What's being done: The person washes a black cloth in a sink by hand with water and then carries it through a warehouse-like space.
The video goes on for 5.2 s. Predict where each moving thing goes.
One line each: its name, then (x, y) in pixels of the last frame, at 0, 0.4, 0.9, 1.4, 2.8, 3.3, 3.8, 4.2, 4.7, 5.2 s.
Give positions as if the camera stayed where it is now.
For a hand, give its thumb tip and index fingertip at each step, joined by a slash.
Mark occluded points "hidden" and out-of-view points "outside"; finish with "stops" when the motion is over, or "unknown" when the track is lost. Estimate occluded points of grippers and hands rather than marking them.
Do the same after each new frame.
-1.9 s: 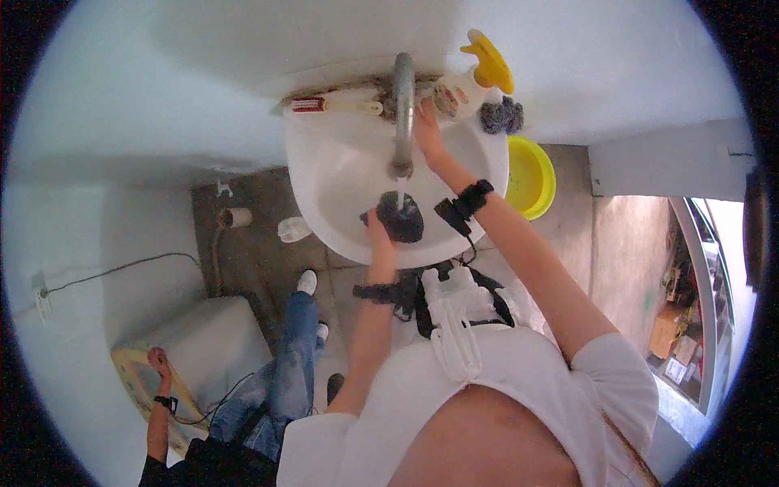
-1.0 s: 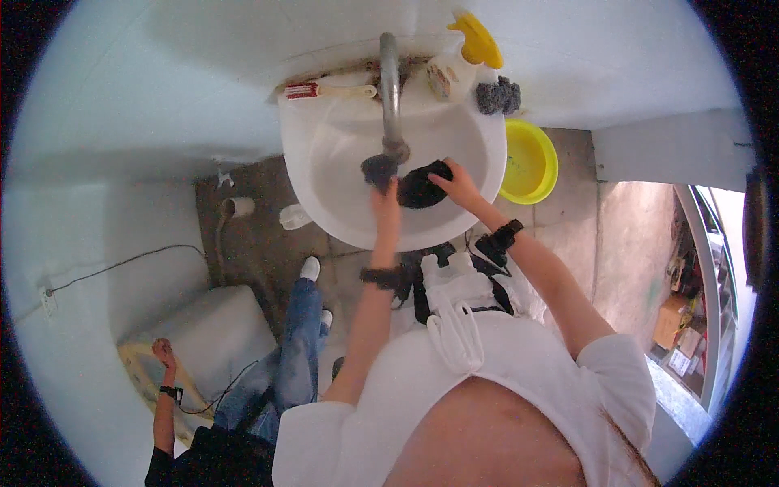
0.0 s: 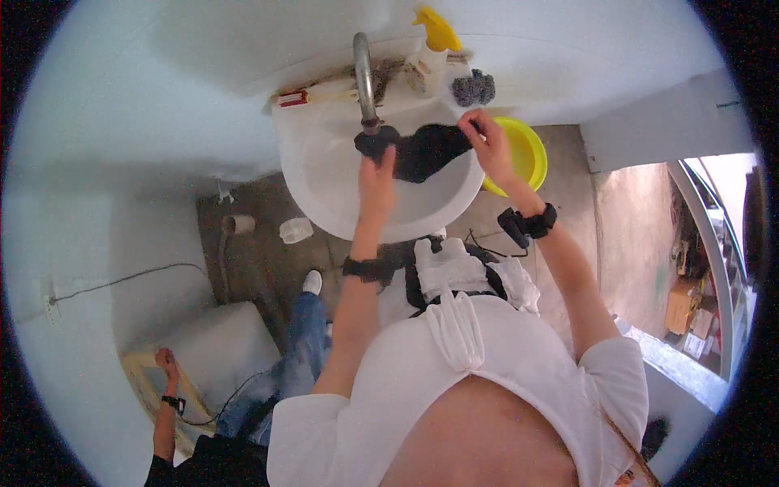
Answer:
black cloth: (417, 150) (444, 121) (450, 120) (437, 162) (422, 185) (413, 197) (409, 191) (430, 179) (406, 185) (407, 204)
left hand: (394, 150)/(391, 143) (445, 150)/(438, 115) (446, 160)/(434, 136) (434, 172)/(428, 152) (419, 190)/(411, 186) (423, 211)/(414, 197) (369, 156)/(443, 164) (443, 197)/(434, 174) (396, 191)/(400, 176) (403, 225)/(407, 195)
right hand: (466, 126)/(460, 126) (441, 125)/(445, 96) (466, 107)/(461, 84) (434, 187)/(433, 146) (423, 203)/(424, 187) (421, 201)/(412, 184) (437, 168)/(419, 164) (449, 167)/(432, 162) (406, 202)/(409, 190) (404, 221)/(400, 191)

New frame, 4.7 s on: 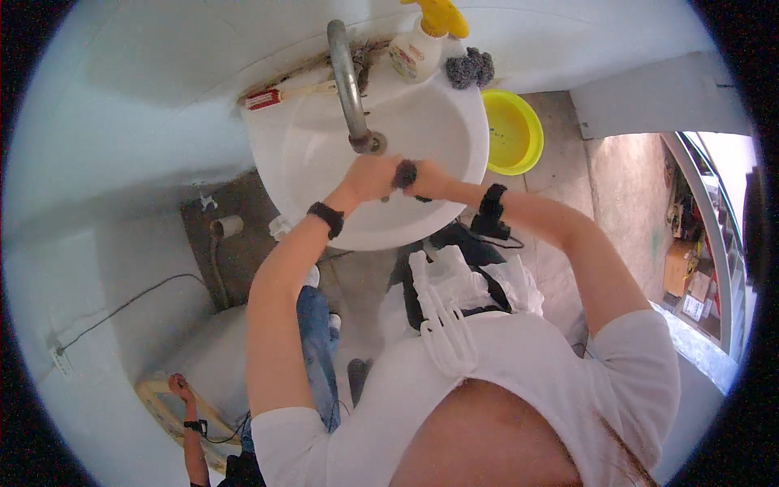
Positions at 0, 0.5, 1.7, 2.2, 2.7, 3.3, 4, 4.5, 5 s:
black cloth: (404, 174) (408, 196) (419, 181) (398, 200) (388, 193) (362, 166) (596, 179) (617, 283) (537, 323)
left hand: (394, 182)/(396, 165) (405, 218)/(406, 185) (418, 199)/(408, 190) (390, 201)/(386, 193) (378, 195)/(378, 180) (372, 186)/(357, 174) (579, 201)/(586, 167) (618, 145)/(612, 147) (638, 159)/(634, 156)
right hand: (406, 194)/(407, 180) (408, 217)/(398, 181) (436, 178)/(428, 166) (400, 207)/(408, 196) (388, 199)/(398, 188) (464, 171)/(469, 145) (605, 187)/(599, 177) (617, 302)/(613, 303) (549, 334)/(544, 337)

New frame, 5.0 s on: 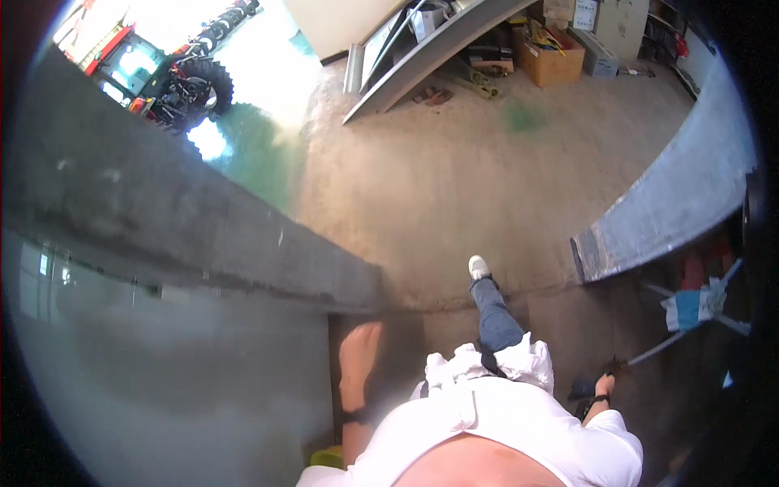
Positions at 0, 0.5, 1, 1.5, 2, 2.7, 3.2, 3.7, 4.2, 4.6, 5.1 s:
black cloth: (584, 390) (521, 214) (474, 163) (454, 153) (359, 66) (354, 73) (281, 40) (271, 26) (247, 38) (246, 45) (228, 51)
left hand: (377, 332)/(376, 329) (367, 242)/(366, 247) (324, 179)/(321, 181) (291, 169)/(284, 168) (276, 95)/(277, 97) (263, 79)/(263, 79) (258, 59)/(257, 62) (277, 33)/(279, 33) (239, 48)/(242, 48) (242, 57)/(240, 58) (221, 58)/(222, 60)
right hand: (603, 374)/(605, 377) (523, 214)/(528, 217) (505, 152)/(510, 156) (451, 135)/(457, 139) (376, 60)/(382, 64) (356, 65)/(360, 68) (284, 29)/(287, 33) (258, 22)/(259, 20) (248, 28)/(249, 30) (240, 38)/(243, 39) (229, 42)/(231, 43)

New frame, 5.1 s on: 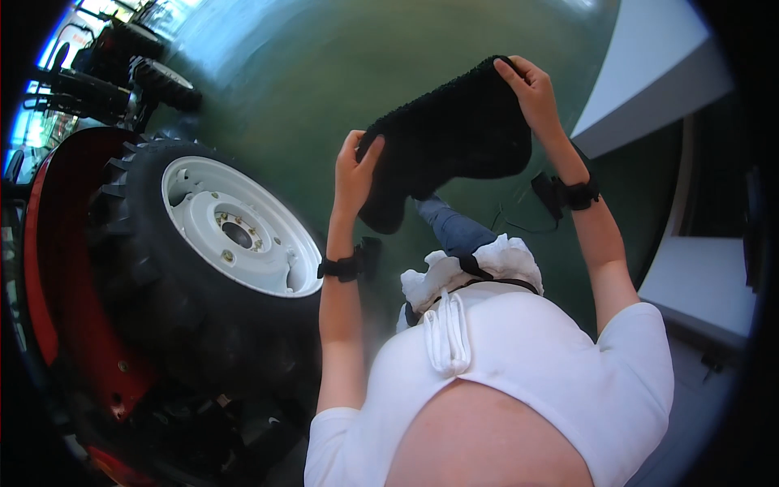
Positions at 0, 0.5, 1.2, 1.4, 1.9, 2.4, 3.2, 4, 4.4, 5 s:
black cloth: (444, 136) outside outside outside outside outside outside (163, 11) (140, 39) (143, 47)
left hand: (379, 139)/(374, 147) (262, 72)/(259, 67) (249, 3)/(247, 4) outside outside outside outside (165, 10)/(162, 14) (142, 40)/(137, 41) (145, 43)/(144, 49)
right hand: (498, 65)/(500, 74) outside outside outside outside outside outside (165, 10)/(165, 9) (153, 20)/(150, 21) outside

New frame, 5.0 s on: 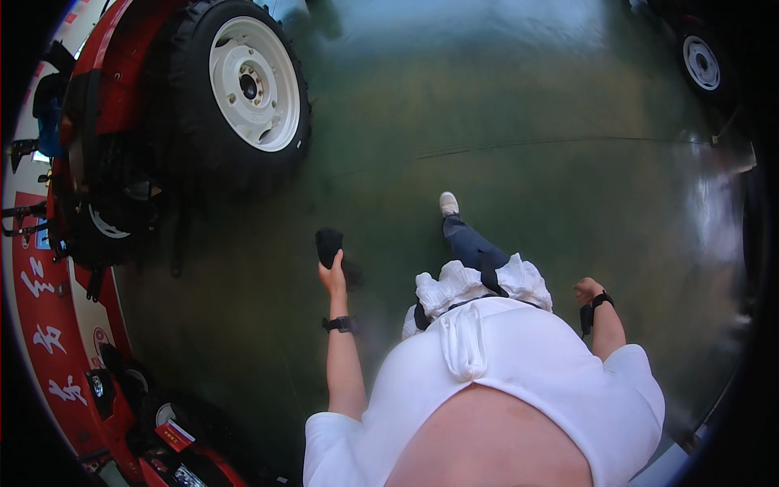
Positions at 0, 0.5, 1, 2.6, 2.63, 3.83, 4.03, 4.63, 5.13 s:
black cloth: (329, 246) outside outside outside outside outside outside outside outside
left hand: (339, 251)/(326, 252) outside/(357, 1) outside outside outside outside outside outside outside
right hand: (574, 290)/(575, 293) outside outside outside outside outside outside outside outside

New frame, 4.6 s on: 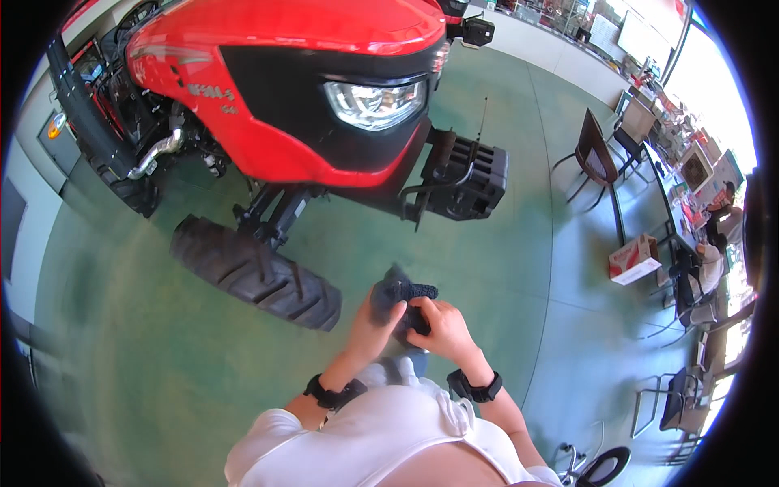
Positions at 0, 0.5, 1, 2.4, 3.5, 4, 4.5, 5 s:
black cloth: (402, 300) (540, 233) (556, 179) (523, 57) (558, 55) (569, 54) (584, 54) (599, 65)
left hand: (404, 307)/(397, 291) (546, 237)/(531, 227) (560, 180)/(552, 171) (526, 47)/(526, 53) (555, 60)/(555, 61) (567, 56)/(565, 55) (586, 61)/(588, 57) (599, 69)/(602, 66)
right hand: (413, 331)/(418, 305) (545, 255)/(553, 240) (564, 197)/(562, 181) (528, 61)/(523, 59) (562, 52)/(559, 52) (574, 51)/(573, 50) (588, 53)/(586, 53) (602, 65)/(601, 65)

